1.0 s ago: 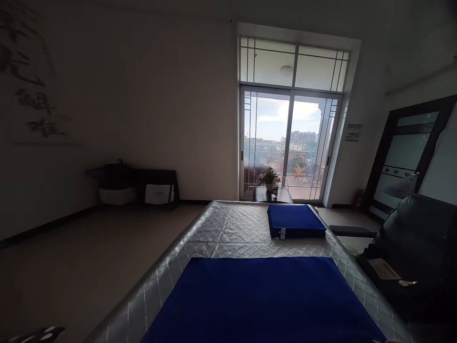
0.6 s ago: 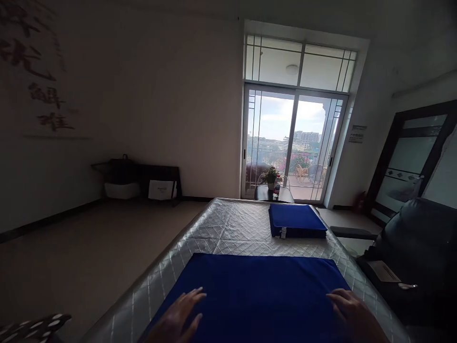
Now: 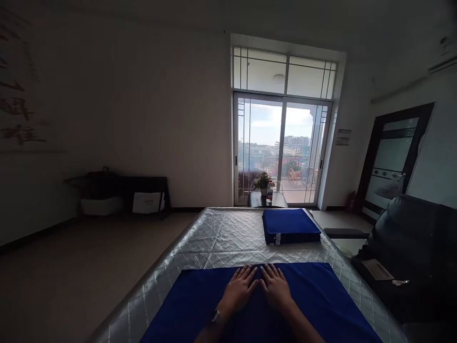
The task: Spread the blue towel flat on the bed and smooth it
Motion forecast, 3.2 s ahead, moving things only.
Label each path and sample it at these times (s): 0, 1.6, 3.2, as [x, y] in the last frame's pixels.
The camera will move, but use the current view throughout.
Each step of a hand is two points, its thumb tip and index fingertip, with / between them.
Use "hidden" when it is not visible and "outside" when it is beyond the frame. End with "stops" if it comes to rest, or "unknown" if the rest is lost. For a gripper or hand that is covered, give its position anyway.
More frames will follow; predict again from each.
large blue towel: [258, 303] [258, 308] [263, 294]
left hand: [258, 285]/[259, 269] [189, 275]/[191, 267] [182, 272]/[190, 269]
right hand: [260, 284]/[257, 266] [327, 265]/[323, 262] [329, 261]/[324, 262]

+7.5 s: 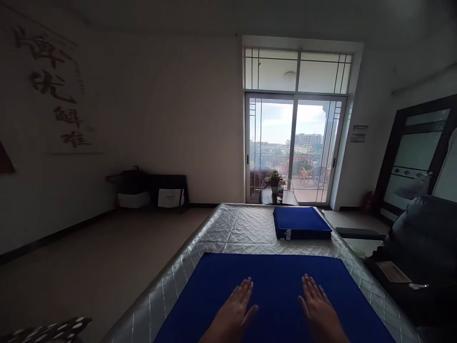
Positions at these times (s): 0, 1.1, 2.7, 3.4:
large blue towel: [273, 296] [274, 297] [276, 286] [272, 285]
left hand: [251, 311]/[250, 285] [247, 280]/[248, 266] [216, 257]/[210, 250] [213, 259]/[209, 251]
right hand: [301, 299]/[302, 282] [308, 282]/[305, 271] [338, 272]/[335, 265] [264, 269]/[264, 258]

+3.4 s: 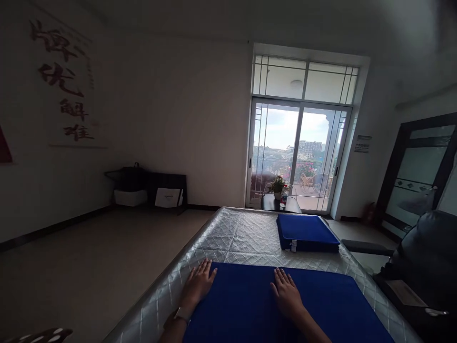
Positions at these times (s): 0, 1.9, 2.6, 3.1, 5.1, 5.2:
large blue towel: [280, 304] [284, 309] [287, 310] [282, 306] [281, 314] [280, 313]
left hand: [215, 270]/[211, 260] [226, 268]/[223, 259] [221, 267]/[216, 258] [218, 268]/[217, 258] [237, 271]/[232, 261] [261, 284]/[256, 269]
right hand: [271, 285]/[271, 272] [347, 289]/[345, 277] [297, 283]/[295, 272] [286, 281]/[285, 268] [329, 287]/[323, 276] [306, 295]/[302, 279]

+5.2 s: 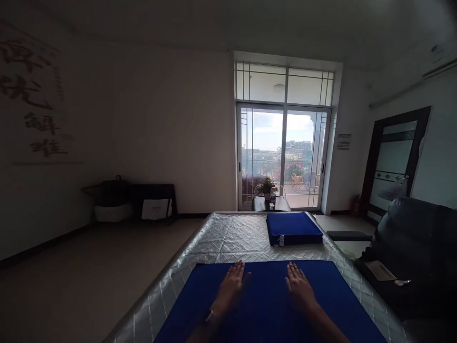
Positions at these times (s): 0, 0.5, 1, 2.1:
left hand: [248, 277]/[245, 265] [233, 312]/[235, 291] unknown
right hand: [289, 280]/[287, 268] [302, 303]/[300, 286] [321, 308]/[314, 292] [309, 326]/[304, 306]

